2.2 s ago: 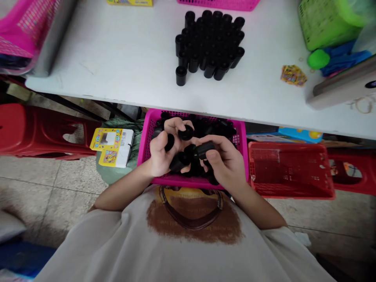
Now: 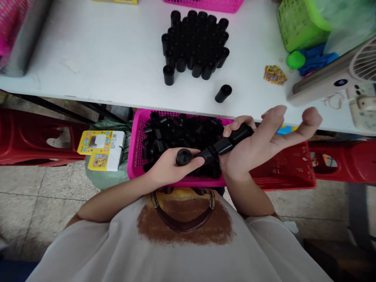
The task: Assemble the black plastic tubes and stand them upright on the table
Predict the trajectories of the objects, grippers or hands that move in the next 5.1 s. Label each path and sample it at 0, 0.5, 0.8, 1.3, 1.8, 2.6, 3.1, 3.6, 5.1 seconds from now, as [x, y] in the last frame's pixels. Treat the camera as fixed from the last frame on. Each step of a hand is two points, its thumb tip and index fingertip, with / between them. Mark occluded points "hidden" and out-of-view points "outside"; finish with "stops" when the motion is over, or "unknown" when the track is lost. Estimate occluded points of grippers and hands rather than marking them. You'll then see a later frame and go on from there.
black plastic tube: [237, 136] [215, 141] [201, 145] [205, 97] stops
black plastic tube: [183, 157] [181, 159] [169, 148] [154, 142] [138, 139] [158, 144] [177, 150] [147, 89] [152, 84]
black plastic tube: hidden hidden hidden hidden hidden hidden hidden [240, 140] [226, 148]
left hand: [205, 160]/[204, 158] [206, 165]/[207, 159] [196, 150]/[199, 148] [175, 141]/[167, 144] [157, 140]/[148, 137] [172, 151]/[168, 142] [186, 158]/[186, 136] [154, 100]/[147, 83] [181, 141]/[181, 138]

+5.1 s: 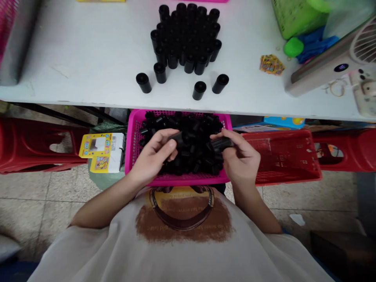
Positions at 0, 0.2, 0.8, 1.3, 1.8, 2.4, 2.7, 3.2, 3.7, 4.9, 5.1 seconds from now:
black plastic tube: [221, 144] [213, 147] [191, 156] [185, 166] [187, 164] [184, 151] [166, 92] stops
black plastic tube: hidden hidden hidden hidden hidden hidden [220, 137] [217, 142] [202, 147] [238, 93] [238, 93]
left hand: [174, 140]/[176, 136] [152, 131]/[157, 137] [168, 156]/[153, 132] [171, 165]/[166, 141] [173, 166]/[168, 139] [183, 150]/[176, 141] [169, 107]/[170, 80] [188, 142]/[194, 142] [196, 159]/[190, 146] [193, 140]/[196, 134] [192, 148]/[190, 138]

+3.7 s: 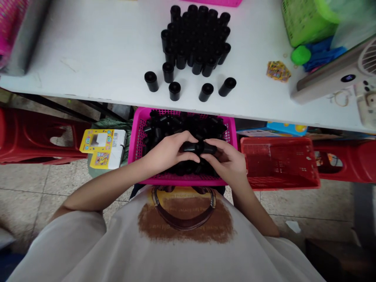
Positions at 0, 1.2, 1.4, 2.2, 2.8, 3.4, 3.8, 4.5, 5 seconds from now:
black plastic tube: [207, 148] [246, 97] stops
black plastic tube: hidden hidden [188, 141] [181, 149] [187, 152] [128, 80] stops
left hand: [200, 160]/[194, 146] [196, 141]/[200, 135] [196, 148]/[195, 139] [193, 161]/[189, 144] [194, 156]/[195, 146] [142, 85]/[123, 64] [163, 141]/[159, 130] [182, 150]/[182, 134] [192, 160]/[179, 139]
right hand: [203, 156]/[205, 143] [248, 119]/[268, 104] [216, 140]/[217, 127] [202, 153]/[206, 130] [196, 158]/[193, 149] [207, 144]/[200, 141] [207, 149]/[200, 146] [194, 150]/[188, 142] [194, 149]/[202, 130]

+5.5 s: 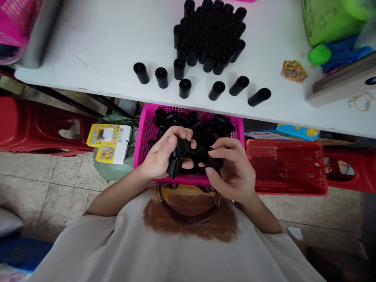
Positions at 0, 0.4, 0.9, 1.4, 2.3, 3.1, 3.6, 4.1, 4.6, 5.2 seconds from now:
black plastic tube: [213, 163] [195, 167] [198, 157] [237, 99] [235, 96] stops
black plastic tube: hidden hidden hidden hidden [193, 137] [269, 140] [257, 166] [235, 158] [217, 145] [199, 143]
left hand: [179, 135]/[178, 136] [156, 118]/[159, 128] [180, 144]/[180, 141] [103, 100]/[132, 110] [107, 108]/[141, 124] [99, 111]/[112, 119] [183, 134]/[194, 134] [170, 142]/[174, 143] [202, 127]/[196, 130] [199, 134]/[198, 139]
right hand: [205, 169]/[206, 156] [190, 173]/[193, 162] [194, 162]/[195, 144] [228, 106]/[241, 87] [188, 141]/[181, 135] [280, 141]/[271, 130] [274, 170]/[261, 156] [242, 161]/[235, 156] [209, 150]/[218, 143] [200, 149]/[200, 135]

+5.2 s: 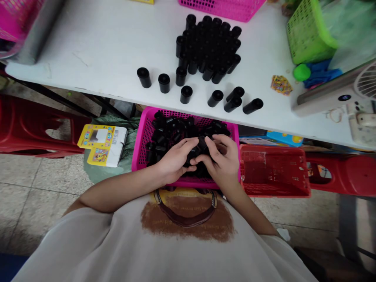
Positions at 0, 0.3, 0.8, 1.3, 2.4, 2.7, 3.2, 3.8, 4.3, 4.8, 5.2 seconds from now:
black plastic tube: [203, 146] [244, 112] [248, 100] stops
black plastic tube: hidden hidden [208, 133] [202, 147] [198, 154] [198, 155] [195, 157] [226, 98] stops
black plastic tube: hidden hidden hidden hidden hidden hidden hidden hidden [196, 152] [230, 139] [236, 140]
left hand: [199, 137]/[198, 143] [180, 122]/[180, 132] [150, 116]/[150, 128] [180, 142]/[182, 138] [184, 150]/[186, 138] [181, 148]/[185, 138] [194, 169]/[203, 145] [176, 149]/[166, 135] [172, 149]/[172, 138] [169, 149]/[171, 139] [155, 144]/[163, 146]
right hand: [200, 152]/[200, 139] [236, 116]/[240, 102] [204, 134]/[202, 125] [199, 153]/[194, 141] [194, 158]/[186, 147] [192, 162]/[185, 153] [192, 157]/[190, 151] [220, 121]/[231, 101] [192, 159]/[188, 152] [235, 142]/[234, 135] [240, 137]/[239, 134]

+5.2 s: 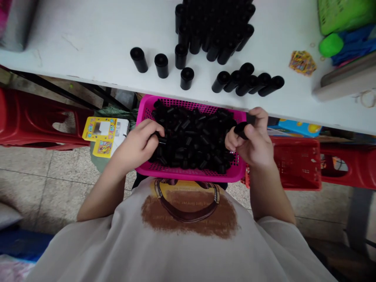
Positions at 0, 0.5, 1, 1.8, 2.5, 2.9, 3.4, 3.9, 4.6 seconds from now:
black plastic tube: [243, 129] [245, 139] [205, 144] [189, 152] [206, 75] stops
black plastic tube: hidden hidden hidden hidden [132, 126] [143, 124] [149, 132] [177, 141] [128, 63]
left hand: [154, 136]/[162, 138] [156, 144]/[165, 138] [183, 155]/[185, 144] [188, 153]/[190, 151] [139, 128]/[126, 119] [147, 133]/[143, 117] [152, 139]/[152, 125] [173, 148]/[178, 131] [149, 88]/[120, 25]
right hand: [247, 126]/[247, 123] [256, 134]/[243, 133] [204, 147]/[202, 127] [195, 160]/[190, 124] [197, 88]/[196, 47] [162, 145]/[167, 139] [168, 141]/[165, 122] [173, 149]/[171, 132] [222, 114]/[272, 56]

